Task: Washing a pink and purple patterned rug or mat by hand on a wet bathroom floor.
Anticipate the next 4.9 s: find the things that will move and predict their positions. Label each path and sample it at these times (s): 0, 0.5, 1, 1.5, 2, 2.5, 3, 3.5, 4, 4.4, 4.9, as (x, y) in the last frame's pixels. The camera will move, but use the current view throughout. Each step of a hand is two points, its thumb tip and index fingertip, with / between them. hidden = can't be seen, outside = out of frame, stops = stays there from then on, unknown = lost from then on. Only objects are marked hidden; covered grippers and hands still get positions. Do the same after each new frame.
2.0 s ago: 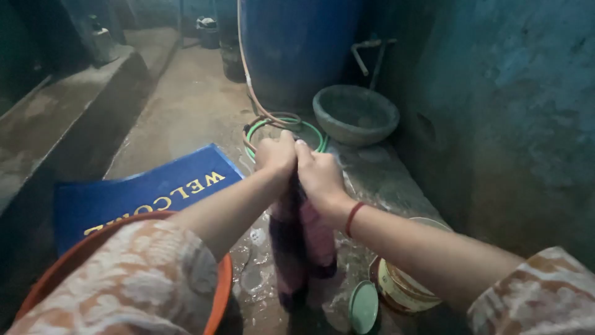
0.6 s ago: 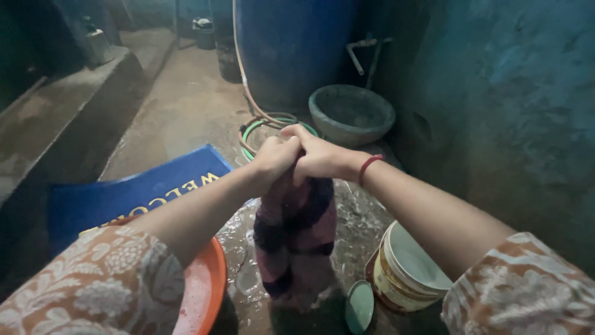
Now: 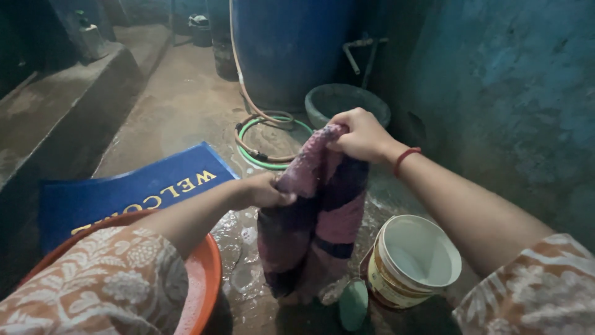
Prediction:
pink and purple patterned mat: (311, 214) (294, 220) (301, 229) (306, 227) (303, 226) (289, 233) (305, 223) (291, 216) (308, 233) (300, 235) (301, 238)
left hand: (295, 199)/(294, 198) (293, 102)/(310, 130) (299, 117)/(295, 147) (302, 124)/(301, 148) (304, 132)/(292, 154) (295, 130)/(290, 157) (299, 203)/(299, 191) (288, 135)/(288, 145) (294, 120)/(300, 141) (302, 128)/(305, 148) (300, 137)/(293, 145)
right hand: (332, 145)/(328, 135) (304, 124)/(294, 134) (315, 126)/(303, 141) (327, 113)/(315, 134) (316, 136)/(320, 153) (290, 184)/(295, 166) (312, 161)/(316, 159) (309, 141)/(304, 151) (311, 129)/(303, 147) (319, 132)/(310, 148) (302, 138)/(297, 154)

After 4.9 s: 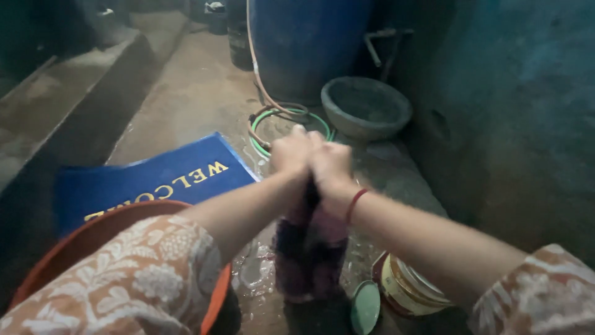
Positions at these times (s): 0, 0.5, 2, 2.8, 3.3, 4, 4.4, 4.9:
pink and purple patterned mat: (310, 237) (303, 236) (316, 230) (303, 230) (304, 227) (305, 225) (299, 220) (317, 233)
left hand: (312, 133)/(304, 142) (298, 123)/(299, 144) (303, 213)/(301, 199) (307, 192)/(304, 164) (316, 174)/(309, 165) (311, 164)/(295, 169) (316, 129)/(308, 143) (333, 107)/(345, 131)
right hand: (314, 134)/(308, 151) (313, 133)/(303, 150) (345, 164)/(330, 157) (324, 173)/(316, 164) (334, 165)/(324, 158) (336, 156)/(333, 148) (332, 143)/(328, 149) (355, 115)/(337, 136)

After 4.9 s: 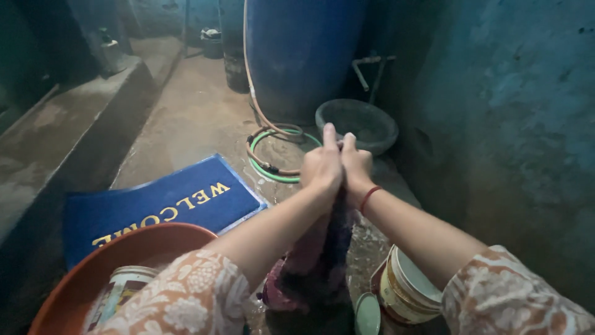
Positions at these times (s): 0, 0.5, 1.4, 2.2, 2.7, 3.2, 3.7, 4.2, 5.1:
pink and purple patterned mat: (316, 244) (317, 244) (313, 247) (307, 247) (304, 243) (306, 246) (294, 238) (296, 239) (295, 247)
left hand: (329, 127)/(340, 148) (333, 143)/(331, 162) (336, 151)/(334, 170) (307, 141)/(312, 158) (312, 140)/(314, 157) (318, 145)/(320, 164) (304, 137)/(293, 153) (324, 146)/(303, 164) (318, 174)/(303, 166)
right hand: (350, 133)/(333, 153) (353, 135)/(335, 154) (349, 146)/(338, 158) (325, 146)/(315, 158) (336, 149)/(323, 165) (346, 152)/(332, 164) (315, 157)/(312, 170) (311, 179)/(305, 170) (328, 206)/(317, 175)

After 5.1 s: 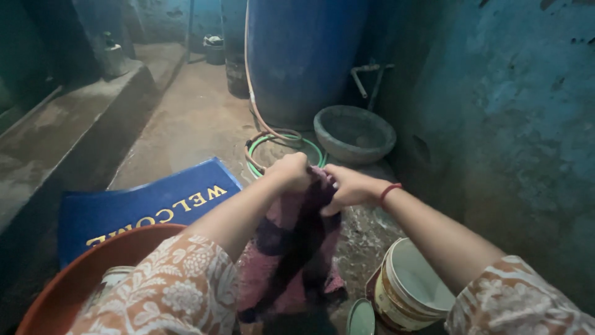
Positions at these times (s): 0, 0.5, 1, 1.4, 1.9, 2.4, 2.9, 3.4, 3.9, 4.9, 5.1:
pink and purple patterned mat: (293, 249) (302, 242) (319, 227) (300, 228) (298, 246) (300, 247) (303, 246) (310, 245) (315, 243) (322, 244) (304, 240)
left hand: (316, 178)/(302, 170) (300, 217)/(291, 197) (312, 185)/(302, 184) (302, 130)/(303, 155) (299, 149)/(294, 168) (294, 150)/(293, 165) (298, 154)/(299, 169) (305, 153)/(304, 173) (312, 149)/(310, 168) (328, 153)/(326, 170) (300, 146)/(300, 163)
right hand: (326, 210)/(315, 179) (331, 162)/(320, 168) (357, 153)/(352, 163) (330, 140)/(311, 151) (309, 153)/(298, 168) (305, 157)/(298, 174) (309, 159)/(301, 175) (317, 156)/(311, 171) (327, 148)/(316, 161) (338, 148)/(326, 161) (317, 152)/(307, 166)

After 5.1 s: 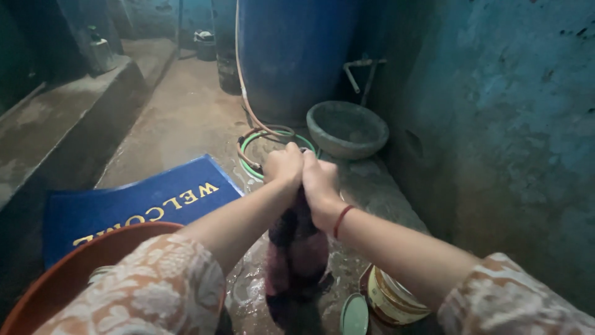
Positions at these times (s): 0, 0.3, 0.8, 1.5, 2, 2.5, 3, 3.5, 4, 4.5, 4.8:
pink and purple patterned mat: (297, 242) (315, 251) (312, 251) (295, 244) (301, 244) (303, 242) (301, 235) (295, 238) (298, 229) (292, 230) (312, 221)
left hand: (290, 145)/(291, 162) (323, 151)/(318, 170) (322, 156)/(319, 173) (286, 145)/(287, 160) (293, 145)/(294, 160) (299, 148)/(299, 160) (296, 142)/(298, 156) (286, 143)/(289, 161) (288, 134)/(288, 154) (318, 129)/(311, 153) (332, 170)/(319, 167)
right hand: (308, 152)/(298, 166) (334, 146)/(324, 159) (329, 150)/(320, 163) (303, 152)/(293, 168) (309, 150)/(299, 164) (310, 151)/(306, 171) (308, 138)/(301, 153) (304, 139)/(293, 151) (313, 124)/(301, 137) (306, 181)/(307, 161) (336, 158)/(319, 148)

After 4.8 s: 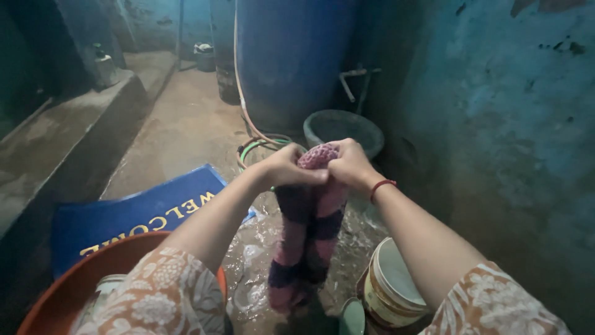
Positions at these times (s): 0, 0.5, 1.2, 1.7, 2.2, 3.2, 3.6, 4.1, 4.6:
pink and purple patterned mat: (307, 226) (298, 211) (283, 228) (288, 229) (293, 239) (285, 242) (285, 238) (294, 236) (292, 245)
left hand: (324, 177)/(313, 174) (272, 169)/(273, 175) (281, 174)/(285, 175) (295, 142)/(289, 162) (298, 155)/(294, 179) (291, 144)/(285, 169) (275, 151)/(276, 169) (292, 148)/(289, 166) (318, 151)/(303, 176)
right hand: (329, 166)/(312, 157) (329, 149)/(324, 142) (296, 164)/(293, 160) (296, 153)/(292, 156) (307, 146)/(300, 154) (308, 147)/(303, 158) (287, 153)/(279, 172) (303, 149)/(293, 164) (324, 149)/(317, 158)

